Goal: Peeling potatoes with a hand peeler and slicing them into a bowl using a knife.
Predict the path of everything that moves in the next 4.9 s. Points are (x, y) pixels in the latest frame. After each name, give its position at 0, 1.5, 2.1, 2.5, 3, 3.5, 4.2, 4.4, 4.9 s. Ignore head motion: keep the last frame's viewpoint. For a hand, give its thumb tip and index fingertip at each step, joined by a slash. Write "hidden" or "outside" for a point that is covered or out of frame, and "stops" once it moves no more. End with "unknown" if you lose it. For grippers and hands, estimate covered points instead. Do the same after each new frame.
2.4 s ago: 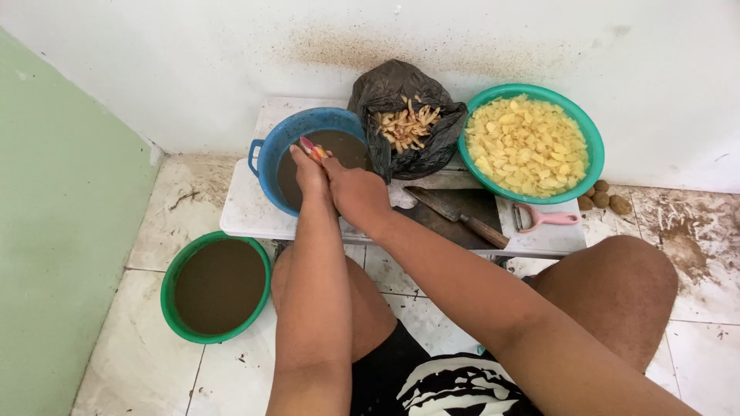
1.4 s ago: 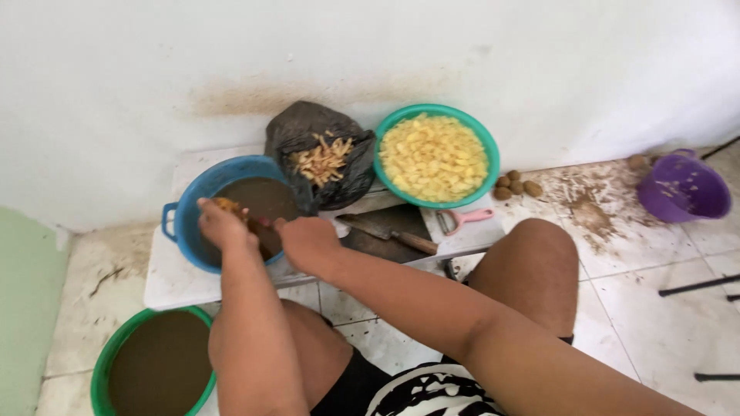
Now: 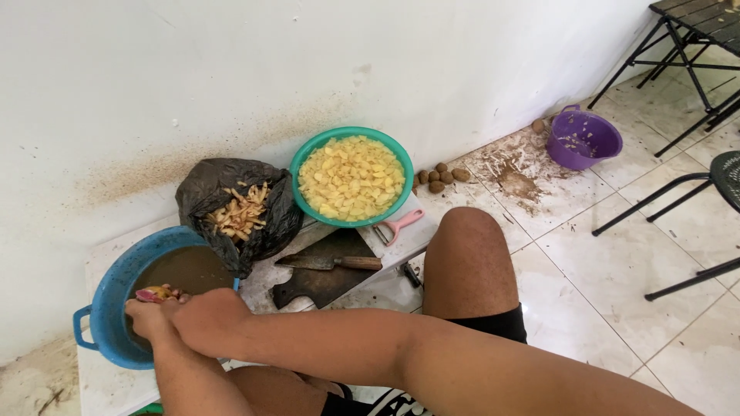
yellow-brown potato: (157, 294) (146, 302) (156, 291) (164, 287) (162, 289) (166, 286) (167, 290) (157, 292) (127, 297)
red and pink toothbrush: (160, 298) (161, 316) (172, 306) (162, 306) (169, 294) (171, 291) (177, 297) (165, 291) (161, 296)
left hand: (135, 302)/(161, 287) (122, 306)/(153, 290) (134, 298)/(165, 283) (141, 292)/(168, 282) (134, 294)/(169, 287) (139, 291)/(174, 282) (138, 294)/(168, 284) (123, 285)/(152, 283) (95, 293)/(118, 294)
right hand: (185, 320)/(177, 317) (192, 330)/(176, 313) (194, 320)/(187, 312) (190, 322)/(198, 332) (180, 301)/(194, 320) (184, 300)/(194, 319) (208, 317)/(207, 320) (178, 296)/(186, 305) (185, 299)/(175, 299)

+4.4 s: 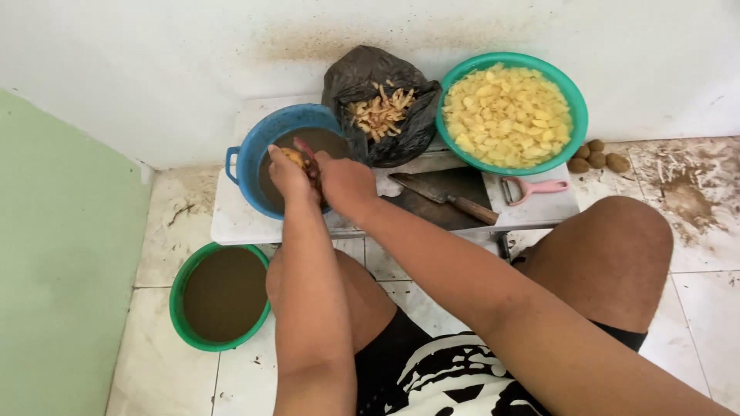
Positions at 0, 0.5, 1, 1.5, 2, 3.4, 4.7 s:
yellow-brown potato: (294, 158) (274, 152) (276, 152) (257, 153) (286, 148) (295, 148) (299, 148)
red and pink toothbrush: (311, 158) (307, 161) (294, 154) (320, 192) (294, 151) (308, 152) (311, 151)
left hand: (273, 140)/(291, 149) (255, 137)/(267, 147) (255, 144)/(275, 145) (257, 133)/(263, 145) (268, 133)/(283, 142) (277, 137)/(302, 142) (278, 130)/(297, 140)
right hand: (320, 167)/(321, 178) (325, 172)/(315, 169) (312, 172)/(304, 157) (329, 193)/(328, 197) (305, 163)/(304, 173) (323, 174)/(316, 155) (326, 160)/(320, 160)

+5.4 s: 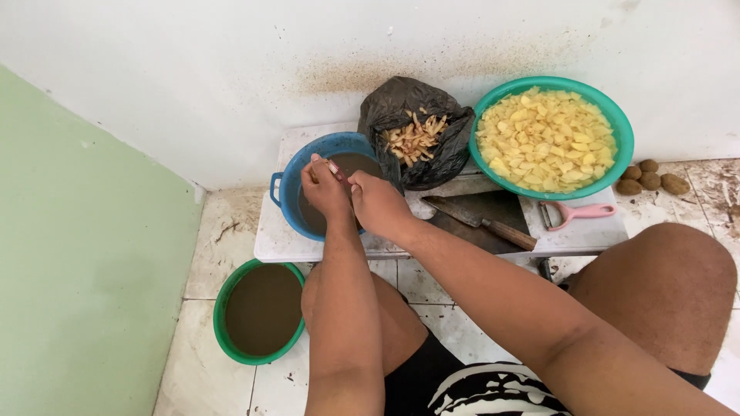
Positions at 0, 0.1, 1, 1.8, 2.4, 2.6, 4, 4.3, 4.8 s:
yellow-brown potato: hidden hidden (325, 171) (339, 176) (319, 172) (309, 174) (324, 178) (320, 176) (329, 174)
red and pink toothbrush: (343, 179) (342, 177) (352, 179) (349, 170) (368, 209) (366, 208) (326, 184) (333, 194) (338, 189)
left hand: (315, 157)/(324, 163) (315, 157)/(325, 163) (306, 154)/(325, 161) (327, 157)/(343, 165) (301, 159)/(313, 162) (291, 162)/(308, 163) (304, 174)/(331, 173) (304, 174)/(330, 172) (312, 172)/(332, 170)
right hand: (358, 183)/(351, 183) (357, 182)/(349, 183) (376, 196)/(360, 181) (369, 188)/(359, 167) (374, 219)/(380, 228) (375, 217)/(380, 224) (345, 209)/(334, 194) (351, 220)/(345, 216) (356, 209)/(346, 203)

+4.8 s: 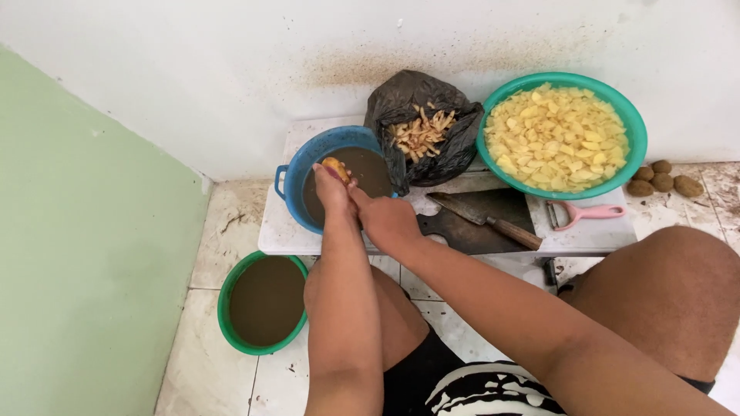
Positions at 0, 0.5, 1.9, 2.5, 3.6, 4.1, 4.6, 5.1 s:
yellow-brown potato: (335, 169) (311, 170) (334, 169) (331, 171) (335, 165) (340, 165) (324, 166) (323, 169)
red and pink toothbrush: (343, 184) (359, 203) (337, 177) (339, 172) (349, 166) (339, 174) (366, 203) (353, 190)
left hand: (318, 166)/(339, 165) (287, 159)/(304, 161) (311, 158)/(331, 156) (312, 163)/(333, 160) (311, 163)/(340, 159) (307, 161)/(336, 155) (306, 151)/(311, 156) (302, 162)/(316, 158)
right hand: (362, 205)/(351, 198) (367, 208)/(365, 213) (357, 202)/(347, 193) (353, 199)/(348, 184) (358, 190)/(365, 214) (358, 202)/(347, 182) (378, 209)/(382, 216) (369, 201)/(362, 190)

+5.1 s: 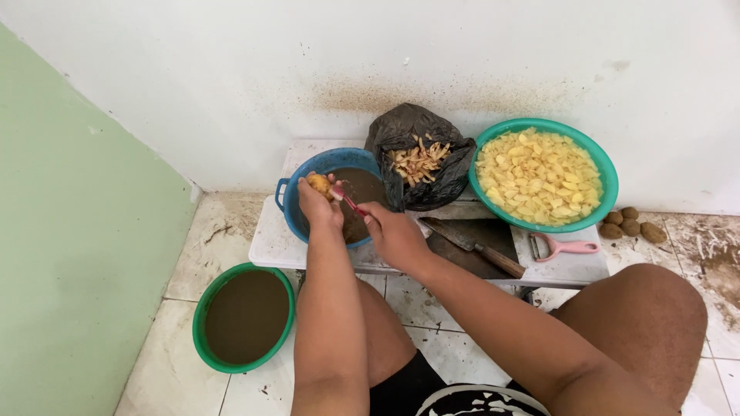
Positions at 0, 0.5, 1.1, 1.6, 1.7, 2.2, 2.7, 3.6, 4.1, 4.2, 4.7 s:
red and pink toothbrush: (351, 205) (337, 193) (347, 211) (346, 198) (344, 203) (346, 198) (346, 199) (348, 186) (348, 228) (349, 210) (334, 187)
right hand: (367, 216)/(359, 206) (350, 215)/(350, 214) (361, 232)/(354, 219) (360, 218)/(354, 205) (359, 225)/(353, 213) (359, 220)/(353, 208) (357, 222)/(352, 208) (365, 209)/(357, 193) (360, 234)/(362, 245) (358, 215)/(359, 226) (349, 206)/(341, 195)

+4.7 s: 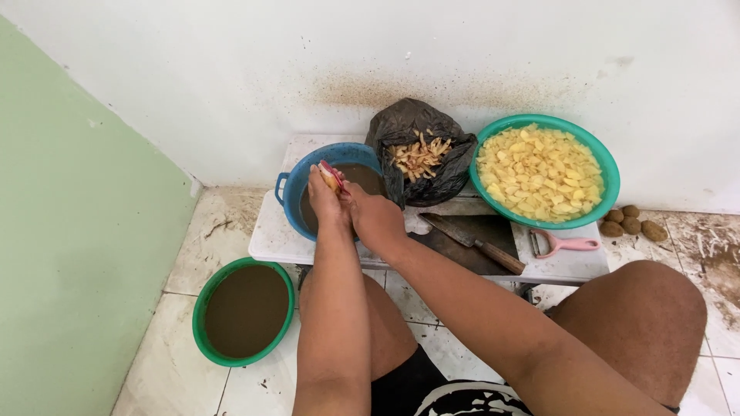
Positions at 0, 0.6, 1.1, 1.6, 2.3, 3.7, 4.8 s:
yellow-brown potato: (330, 179) (331, 182) (331, 180) (323, 182) (331, 183) (334, 183) (346, 179)
red and pink toothbrush: (338, 181) (340, 193) (350, 203) (365, 213) (345, 182) (347, 181) (356, 175)
left hand: (315, 165)/(324, 170) (311, 176)/(325, 171) (313, 175)/(327, 171) (306, 166)/(311, 174) (314, 167)/(330, 175) (314, 165)/(333, 172) (325, 157)/(346, 166)
right hand: (352, 201)/(345, 190) (359, 219)/(350, 202) (365, 222)/(356, 205) (370, 218)/(370, 202) (352, 195)/(352, 196) (357, 205)/(354, 196) (372, 195)/(360, 176)

